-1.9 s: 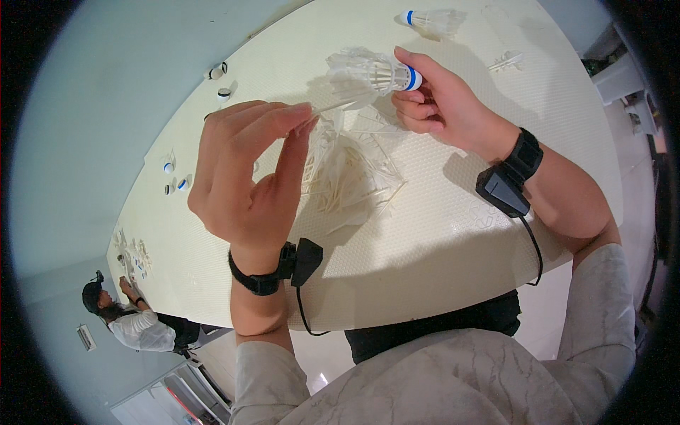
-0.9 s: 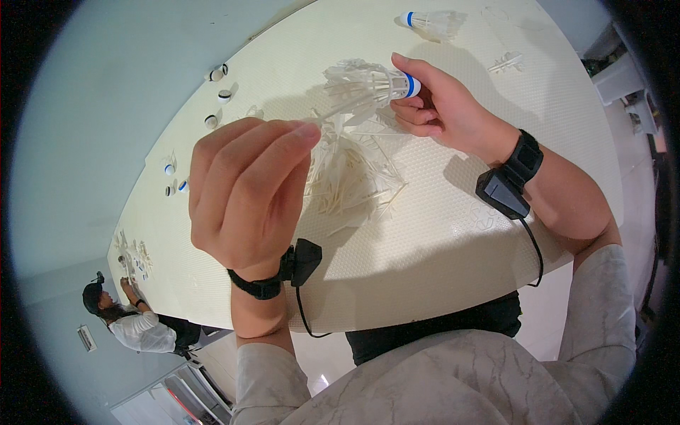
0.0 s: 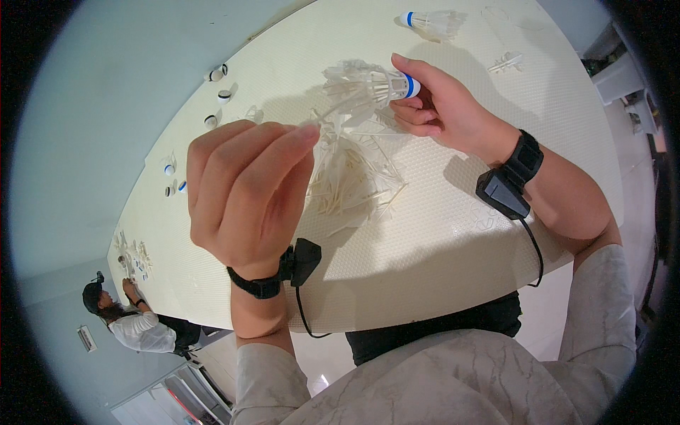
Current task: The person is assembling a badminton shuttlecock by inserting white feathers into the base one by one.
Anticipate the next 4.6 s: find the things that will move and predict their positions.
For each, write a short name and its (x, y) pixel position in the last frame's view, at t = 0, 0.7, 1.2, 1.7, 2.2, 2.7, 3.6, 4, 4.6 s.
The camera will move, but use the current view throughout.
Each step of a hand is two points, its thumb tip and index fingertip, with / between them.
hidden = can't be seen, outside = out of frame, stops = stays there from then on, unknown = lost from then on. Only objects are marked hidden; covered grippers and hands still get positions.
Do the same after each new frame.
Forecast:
white shuttlecock with blue band: (377, 86) (369, 97) stops
white feather: (329, 113) (338, 103) (357, 115) (352, 111) (345, 113) (341, 114) (348, 117) (342, 116) (342, 116)
left hand: (308, 135)/(304, 127) (318, 123)/(321, 113) (338, 127)/(341, 120) (336, 129)/(339, 115) (336, 128)/(336, 109) (323, 126)/(326, 108) (332, 128)/(335, 117) (327, 127)/(330, 112) (328, 127)/(330, 113)
right hand: (393, 60)/(424, 103) (382, 104)/(375, 75) (374, 114)/(366, 107) (379, 104)/(371, 98) stops

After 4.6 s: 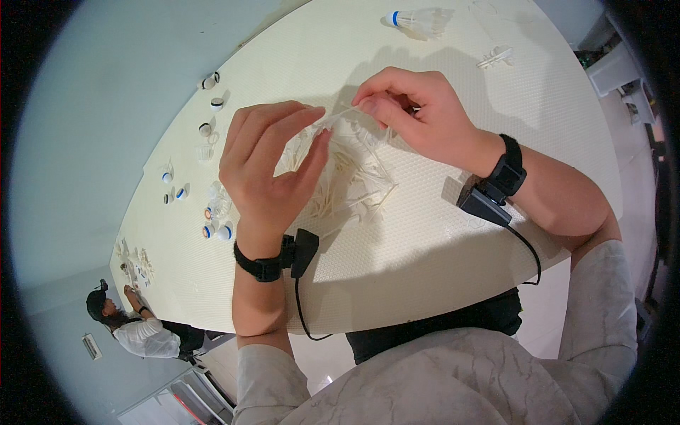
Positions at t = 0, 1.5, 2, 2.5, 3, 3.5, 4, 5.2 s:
white shuttlecock with blue band: (357, 99) (357, 99) (357, 99) (376, 111) (368, 180) (377, 188) (375, 192) (381, 197)
white feather: (330, 119) (338, 122) (301, 132) (261, 176) (309, 190) (326, 187) (344, 185) (348, 192)
left hand: (317, 131)/(316, 117) (334, 132)/(330, 123) (316, 124)/(310, 123) (283, 158)/(280, 160) (317, 182)/(307, 183) (339, 190)/(331, 173) (348, 190)/(339, 185) (345, 180)/(337, 179)
right hand: (370, 106)/(359, 103) (364, 116)/(350, 111) (388, 63)/(376, 58) (395, 112)/(373, 90) (388, 181)/(373, 150) (406, 178)/(381, 148) (404, 184)/(379, 152) (410, 185)/(385, 159)

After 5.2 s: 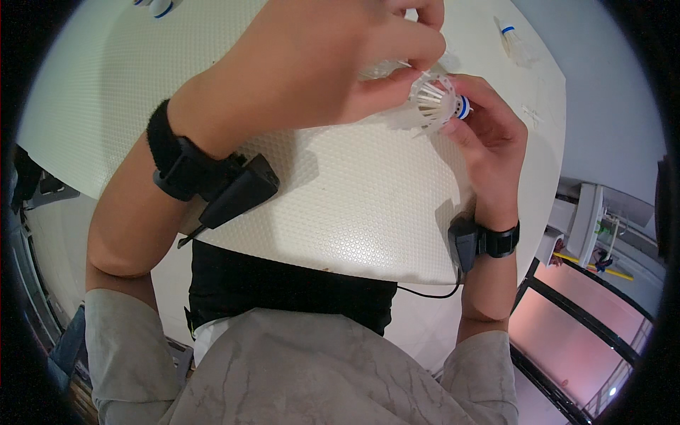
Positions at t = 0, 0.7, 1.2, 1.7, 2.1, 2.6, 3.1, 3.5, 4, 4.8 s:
white feather: (393, 67) (400, 57) (398, 62) (399, 70) (399, 66) (404, 77) (414, 80) (420, 82) (427, 84) (421, 85)
left hand: (400, 55)/(407, 45) (427, 82)/(426, 62) (432, 98)/(419, 80) (436, 101)/(421, 85) (433, 92)/(421, 73) (439, 105)/(416, 91) (434, 110)/(410, 97) (434, 90)/(417, 79) (424, 88)/(410, 77) (426, 97)/(410, 90)
right hand: (433, 123)/(441, 81) (436, 126)/(450, 67) (431, 127)/(448, 68) (430, 132)/(446, 72) (432, 130)/(447, 71) (438, 129)/(454, 65) (458, 121)/(459, 77) (463, 116)/(463, 82) (466, 115)/(466, 80) (466, 123)/(465, 91)

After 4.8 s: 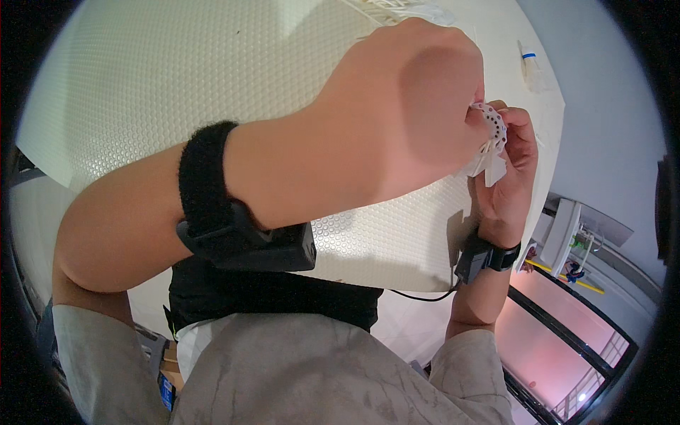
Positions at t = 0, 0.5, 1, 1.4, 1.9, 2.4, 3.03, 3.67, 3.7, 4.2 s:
white shuttlecock with blue band: (490, 136) (485, 135) (462, 143) (452, 146) (447, 139) (453, 122) (454, 115) stops
white feather: (465, 103) (462, 103) (433, 116) (416, 121) (418, 112) (441, 96) (450, 87) stops
left hand: (466, 116)/(449, 103) (466, 114)/(447, 93) (440, 126)/(428, 117) (438, 139)/(429, 129) (442, 128)/(438, 116) (447, 114)/(452, 99) (456, 67)/(443, 92) stops
right hand: (492, 145)/(492, 112) (491, 140)/(493, 110) (474, 149)/(482, 121) (470, 153)/(474, 127) (465, 150)/(471, 122) (469, 139)/(471, 112) stops

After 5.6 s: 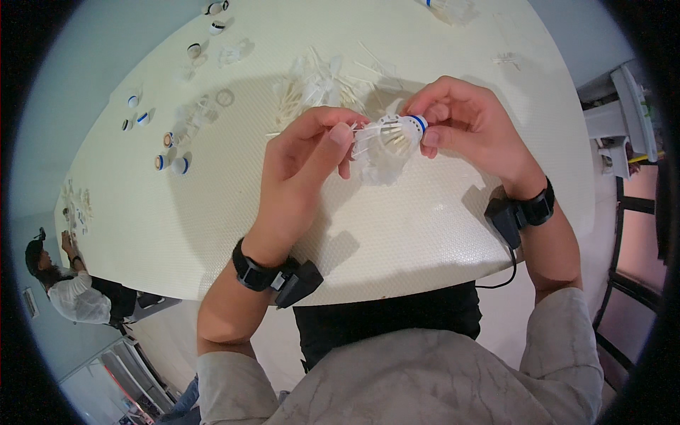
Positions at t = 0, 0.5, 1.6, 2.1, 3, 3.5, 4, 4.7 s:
white shuttlecock with blue band: (390, 140) (393, 142) (391, 138) (432, 56) (400, 37) (403, 57) (395, 90) (405, 109)
white feather: hidden hidden hidden hidden hidden hidden (324, 97) (340, 98)
left hand: (344, 128)/(362, 122) (343, 132)/(362, 123) (348, 134)/(362, 122) (291, 99)/(294, 89) (343, 129)/(340, 125) (331, 100)/(333, 97) (324, 104)/(319, 77) (336, 109)/(328, 87)
right hand: (422, 136)/(407, 112) (424, 136)/(409, 112) (425, 131)/(412, 109) (452, 69)/(438, 57) (430, 54)/(421, 46) (435, 70)/(422, 64) (428, 94)/(412, 86) (431, 101)/(411, 88)

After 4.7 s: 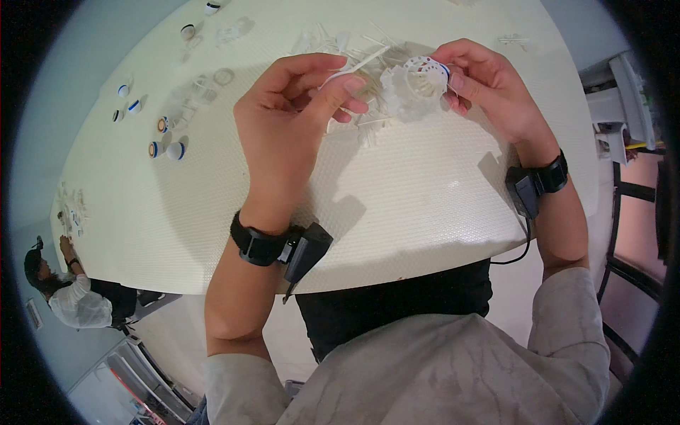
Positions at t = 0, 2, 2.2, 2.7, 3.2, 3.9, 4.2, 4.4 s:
white shuttlecock with blue band: (418, 83) (432, 94) (431, 90) (431, 91) (430, 99) (429, 99) stops
white feather: (354, 69) (377, 93) (378, 95) (379, 96) (383, 98) (372, 99) (379, 92) (377, 93)
left hand: (350, 80)/(339, 59) (344, 102)/(349, 95) (344, 106)/(355, 95) (344, 110)/(356, 95) (348, 119)/(357, 101) (345, 109)/(346, 86) (350, 108)/(355, 98) (351, 107)/(346, 98)
right hand: (445, 76)/(423, 62) (456, 71)/(426, 68) (457, 68)/(429, 73) (457, 72)/(434, 73) (453, 79)/(433, 69) stops

